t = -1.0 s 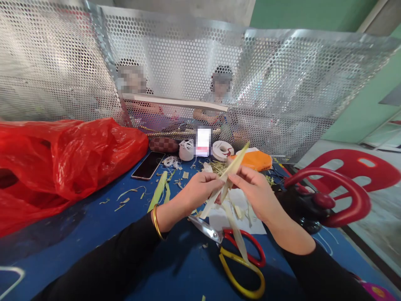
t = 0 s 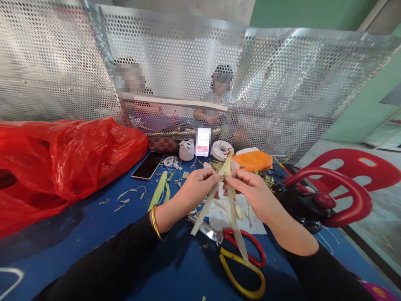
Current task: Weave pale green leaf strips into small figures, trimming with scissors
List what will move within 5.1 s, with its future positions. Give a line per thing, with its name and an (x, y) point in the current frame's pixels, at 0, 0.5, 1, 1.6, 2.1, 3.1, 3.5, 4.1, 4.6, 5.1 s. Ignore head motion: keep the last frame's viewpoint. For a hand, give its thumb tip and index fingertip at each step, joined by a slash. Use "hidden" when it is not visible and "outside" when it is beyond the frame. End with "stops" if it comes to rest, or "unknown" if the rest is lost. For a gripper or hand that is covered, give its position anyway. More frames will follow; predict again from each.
pale green leaf strip: (222, 176) (225, 197) (205, 205) (219, 209) (201, 216) (203, 200) (202, 206) (196, 179) (196, 181) (196, 195)
wider pale leaf strip: hidden hidden (232, 201) (234, 201) (237, 200) (238, 194) (239, 197) (218, 166) (212, 162) (230, 173)
left hand: (222, 175)/(220, 187) (231, 179)/(225, 190) (219, 173)/(218, 185) (234, 182)/(228, 194) (221, 174)/(219, 190) (242, 201)/(238, 200) (240, 209)/(235, 211) (225, 174)/(220, 179) (223, 172)/(220, 180) (216, 166)/(219, 175)
right hand: (225, 178)/(226, 186) (225, 180)/(231, 189) (228, 179)/(231, 187) (229, 177)/(235, 187) (229, 179)/(233, 187) (241, 169)/(242, 176) (247, 164)/(246, 168) (225, 181)/(226, 189) (225, 182)/(226, 190) (245, 175)/(244, 176)

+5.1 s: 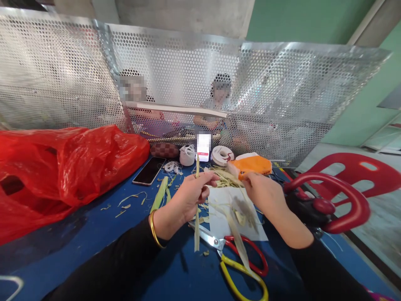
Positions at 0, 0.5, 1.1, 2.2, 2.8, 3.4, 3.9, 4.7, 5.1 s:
pale green leaf strip: (197, 201) (210, 190) (210, 183) (193, 234) (194, 220) (191, 231) (191, 234) (194, 232) (191, 224)
left hand: (216, 172)/(219, 180) (220, 169)/(224, 176) (192, 150)/(199, 159) (195, 220)/(198, 225) (158, 190)/(166, 192) (209, 242)/(204, 256) (212, 250)/(207, 257) (215, 267)/(216, 239) (212, 250)/(212, 241)
right hand: (245, 180)/(244, 181) (210, 196)/(213, 211) (224, 195)/(227, 209) (209, 260)/(213, 250) (230, 247)/(231, 257) (218, 257)/(220, 275) (216, 262)/(216, 275) (218, 258)/(221, 274) (216, 270)/(220, 283)

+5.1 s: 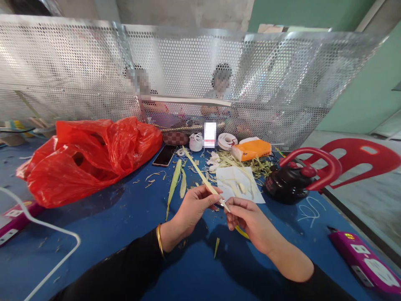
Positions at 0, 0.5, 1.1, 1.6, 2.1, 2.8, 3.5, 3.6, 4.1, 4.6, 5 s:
pale green leaf strip: (206, 182) (216, 188) (222, 196) (223, 197) (223, 197) (223, 195) (227, 198) (225, 198) (226, 190) (227, 197) (213, 197)
left hand: (222, 195)/(222, 193) (226, 199)/(223, 195) (228, 211)/(224, 206) (227, 212)/(225, 207) (226, 212)/(225, 206) (228, 210)/(226, 207) (229, 205)/(224, 208) (229, 204)/(223, 208) (226, 201)/(224, 201) (229, 205)/(226, 203) (215, 198)/(214, 196)
right hand: (225, 207)/(228, 215) (224, 202)/(224, 209) (223, 203)/(227, 211) (225, 206)/(227, 210) (225, 204)/(224, 211) (225, 206)/(227, 212) (239, 197)/(241, 200) (245, 192)/(246, 193) (245, 184)/(248, 176) (222, 204)/(226, 214) (239, 198)/(245, 201)

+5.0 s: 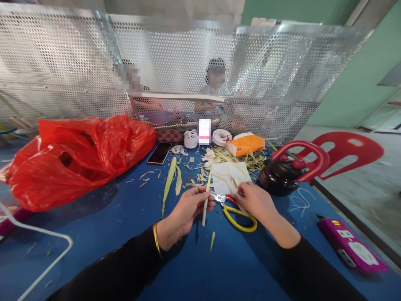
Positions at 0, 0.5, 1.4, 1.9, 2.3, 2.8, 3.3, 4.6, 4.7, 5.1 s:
pale green leaf strip: (207, 192) (202, 190) (159, 179) (133, 188) (123, 200) stops
short pale green leaf: (179, 181) (179, 181) (179, 181) (179, 181) (178, 175) (195, 175) (217, 197) (222, 182) (223, 181) (238, 172)
left hand: (210, 194)/(209, 192) (215, 191)/(212, 196) (170, 177)/(170, 185) (141, 188)/(141, 182) (181, 191)/(181, 193) (194, 181)/(198, 182) (200, 193)/(206, 190) (186, 174)/(189, 175) (185, 172)/(186, 173) (169, 160)/(168, 165)
right hand: (234, 193)/(239, 196) (232, 184)/(233, 190) (206, 224)/(208, 227) (206, 223)/(208, 227) (205, 225)/(208, 227) (215, 202)/(211, 206) (215, 203)/(216, 208) (241, 183)/(240, 192) (242, 183)/(240, 190) (253, 177)/(252, 180)

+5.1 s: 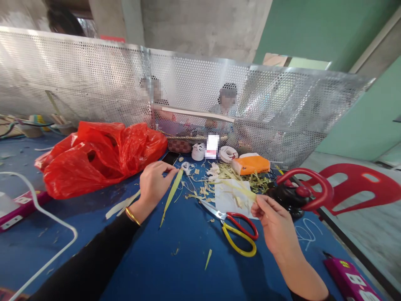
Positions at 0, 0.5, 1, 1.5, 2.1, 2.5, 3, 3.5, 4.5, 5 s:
short pale green leaf: (241, 190) (213, 208) (211, 207) (210, 207) (216, 217) (216, 222) (217, 223) stops
left hand: (178, 169)/(176, 174) (215, 207)/(212, 214) (212, 201)/(208, 204) (215, 210)/(213, 210) (221, 216)/(218, 217) (220, 229)/(218, 221) (223, 220)/(218, 222) (224, 218)/(218, 225) (225, 219)/(223, 229) (224, 220)/(222, 225)
right hand: (256, 197)/(255, 200) (220, 218)/(215, 220) (222, 218)/(221, 223) (222, 217)/(219, 218) (217, 222)/(221, 230) (220, 219)/(219, 228) (218, 223)/(220, 228) (217, 222)/(220, 229) (219, 223)/(220, 230) (222, 218)/(221, 226)

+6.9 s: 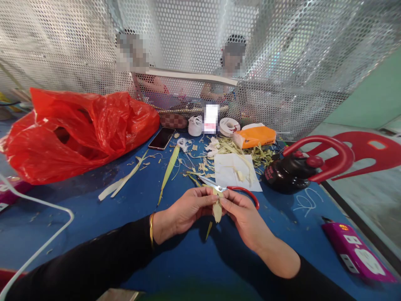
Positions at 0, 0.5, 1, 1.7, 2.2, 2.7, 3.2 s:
right hand: (218, 198)/(220, 206) (217, 197)/(219, 205) (216, 199)/(218, 203) (215, 201)/(218, 205) (217, 199)/(217, 206) (220, 198)/(222, 204) (226, 190)/(221, 201)

